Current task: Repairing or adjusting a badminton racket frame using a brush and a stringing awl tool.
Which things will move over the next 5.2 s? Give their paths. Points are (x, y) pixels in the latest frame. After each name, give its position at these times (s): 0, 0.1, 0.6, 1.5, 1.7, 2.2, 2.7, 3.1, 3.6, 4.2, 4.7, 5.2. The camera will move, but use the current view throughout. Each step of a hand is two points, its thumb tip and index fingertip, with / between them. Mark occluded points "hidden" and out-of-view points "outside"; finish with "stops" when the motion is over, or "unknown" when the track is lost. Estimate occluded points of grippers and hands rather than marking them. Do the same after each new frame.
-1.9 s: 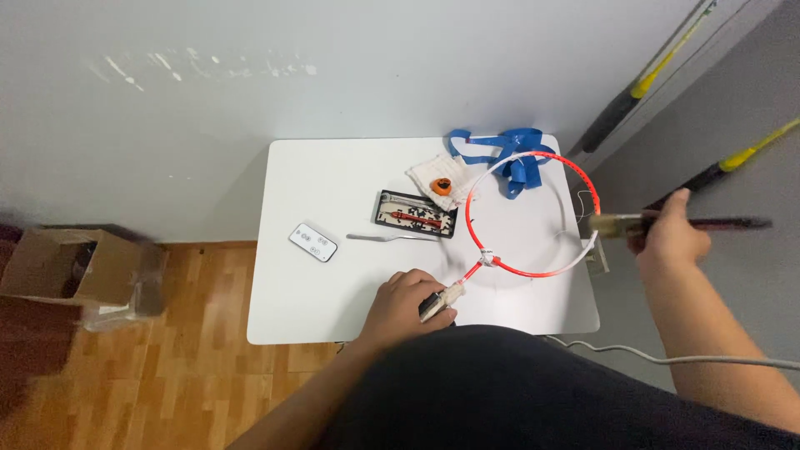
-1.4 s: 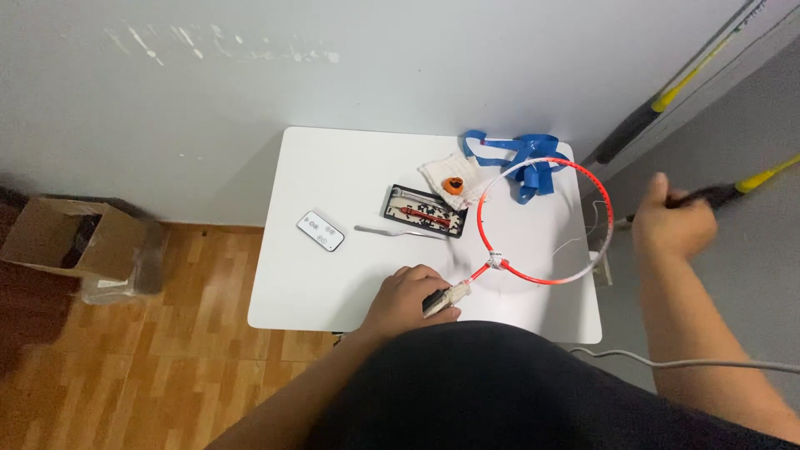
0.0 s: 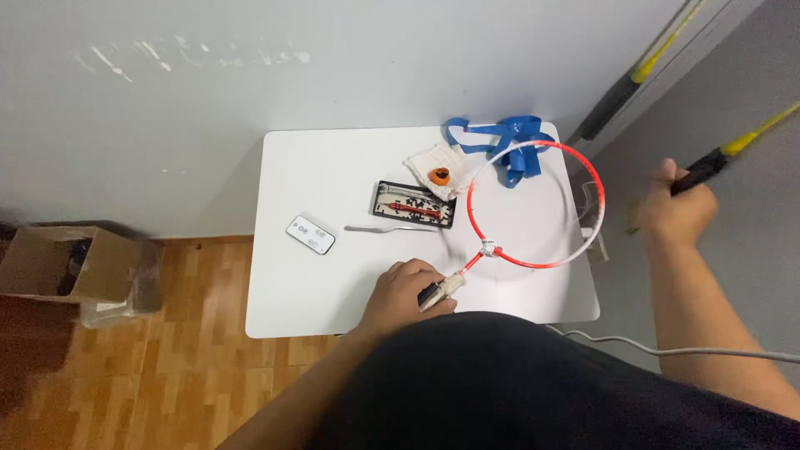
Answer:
black-handled paintbrush: (662, 205) (676, 192) (677, 207) (679, 207) (675, 213) (686, 213) (610, 251) (623, 259) (625, 251) (612, 249) (617, 236) (632, 233)
right hand: (675, 164)/(663, 185) (690, 162)/(664, 179) (716, 177)/(680, 197) (729, 208)/(683, 204) (664, 189)/(666, 211) (698, 184)/(673, 205) (622, 228)/(629, 262) (634, 242)/(612, 246) (631, 237)/(610, 239) (626, 244)/(602, 235) (622, 224)/(601, 228) (633, 219)/(614, 221)

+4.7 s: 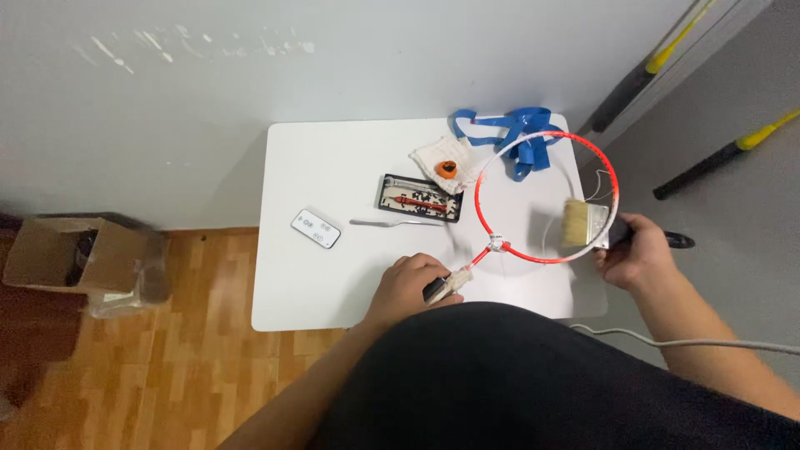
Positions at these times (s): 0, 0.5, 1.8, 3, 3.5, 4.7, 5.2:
black-handled paintbrush: (620, 231) (635, 228) (686, 224) (684, 195) (675, 191) (600, 221) (534, 222)
left hand: (460, 302)/(445, 278) (459, 303)/(446, 279) (457, 306)/(443, 282) (452, 305)/(438, 278) (455, 304)/(440, 279) (451, 305)/(439, 280) (453, 298)/(460, 286)
right hand: (625, 219)/(604, 223) (637, 214)/(617, 216) (696, 201)/(683, 221) (728, 171)/(675, 173) (680, 166)/(679, 190) (580, 201)/(609, 239) (510, 198)/(510, 205)

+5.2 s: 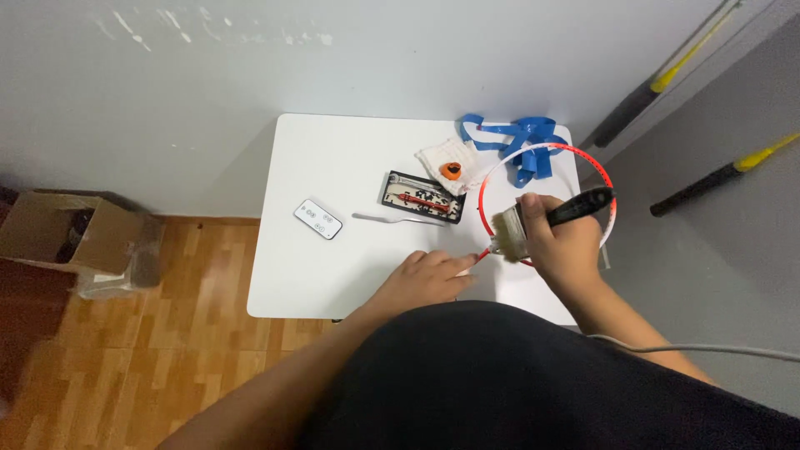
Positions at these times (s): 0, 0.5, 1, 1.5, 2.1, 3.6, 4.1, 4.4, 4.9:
black-handled paintbrush: (548, 220) (511, 222) (488, 164) (440, 137) stops
red stringing awl: (422, 201) (422, 201) (422, 201) (422, 201) (414, 198) (490, 259) stops
left hand: (461, 295)/(468, 283) (456, 297)/(457, 281) (456, 284)/(451, 276) (457, 292)/(456, 282) (455, 292)/(458, 276) (467, 293)/(466, 282) stops
right hand: (525, 196)/(522, 204) (485, 212)/(488, 231) (462, 152)/(479, 169) (447, 144)/(443, 138) (435, 205)/(434, 197) (494, 244)/(496, 249) (487, 256)/(499, 264) (486, 257)/(498, 263) (486, 263)/(495, 264)

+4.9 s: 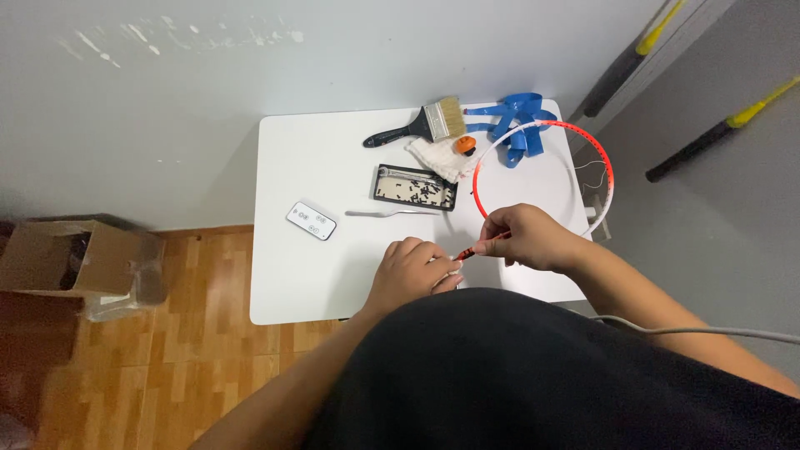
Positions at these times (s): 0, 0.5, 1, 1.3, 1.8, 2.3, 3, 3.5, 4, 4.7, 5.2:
red stringing awl: (480, 246) (480, 246) (484, 243) (480, 246) (481, 244) (481, 245) (501, 273) (536, 192) (513, 207) (482, 206) (507, 206)
right hand: (475, 251)/(485, 250) (471, 243)/(487, 252) (475, 257)/(479, 252) (473, 251)/(481, 255) (473, 254)/(478, 251) (473, 255)/(480, 254) (500, 278)/(507, 288) (547, 184)/(546, 188) (503, 202)/(506, 203) (471, 222)/(473, 212) (489, 231)/(481, 220)

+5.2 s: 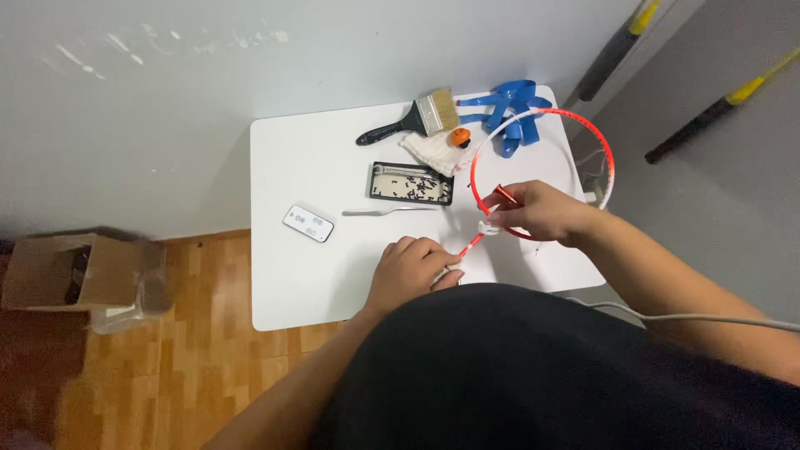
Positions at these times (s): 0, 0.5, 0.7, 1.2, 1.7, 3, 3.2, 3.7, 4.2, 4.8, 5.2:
red and white badminton racket: (490, 221) (494, 223) (494, 221) (493, 223) (495, 225) (506, 223) stops
red stringing awl: (510, 198) (511, 229) (498, 270) (499, 179) (495, 144) (541, 189) (536, 191) stops
small white tape label: (489, 226) hidden hidden hidden (423, 169) stops
right hand: (493, 223)/(485, 212) (498, 249)/(512, 237) (505, 287)/(514, 278) (474, 198)/(486, 200) (484, 129)/(477, 146) (547, 169)/(532, 196) (543, 171)/(529, 196) (530, 179)/(543, 161) (531, 181)/(540, 161) (530, 183)/(540, 159) (538, 178)/(542, 155)

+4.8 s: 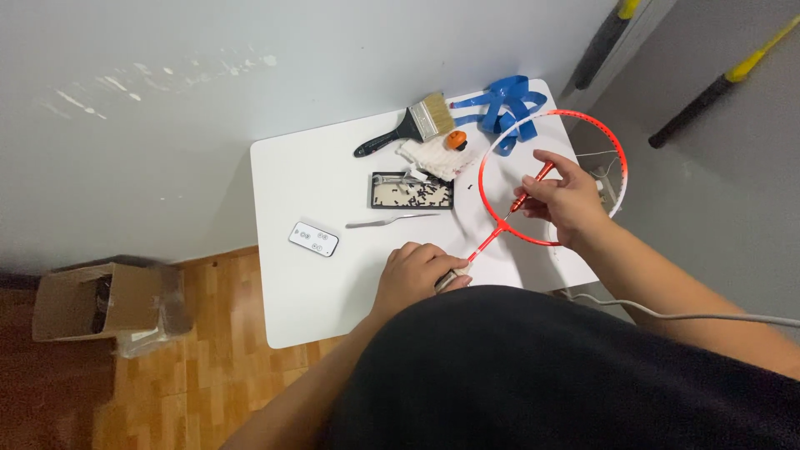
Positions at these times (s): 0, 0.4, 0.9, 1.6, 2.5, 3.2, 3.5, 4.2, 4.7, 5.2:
red stringing awl: (531, 188) (530, 188) (528, 188) (524, 187) stops
right hand: (526, 181)/(535, 156) (534, 175)/(536, 152) (526, 177)/(534, 152) (519, 182)/(523, 155) (520, 182)/(518, 154) (509, 182)/(515, 161) (515, 177)/(514, 154) (516, 168)/(513, 153) (512, 170)/(513, 166) (519, 169)/(518, 164)

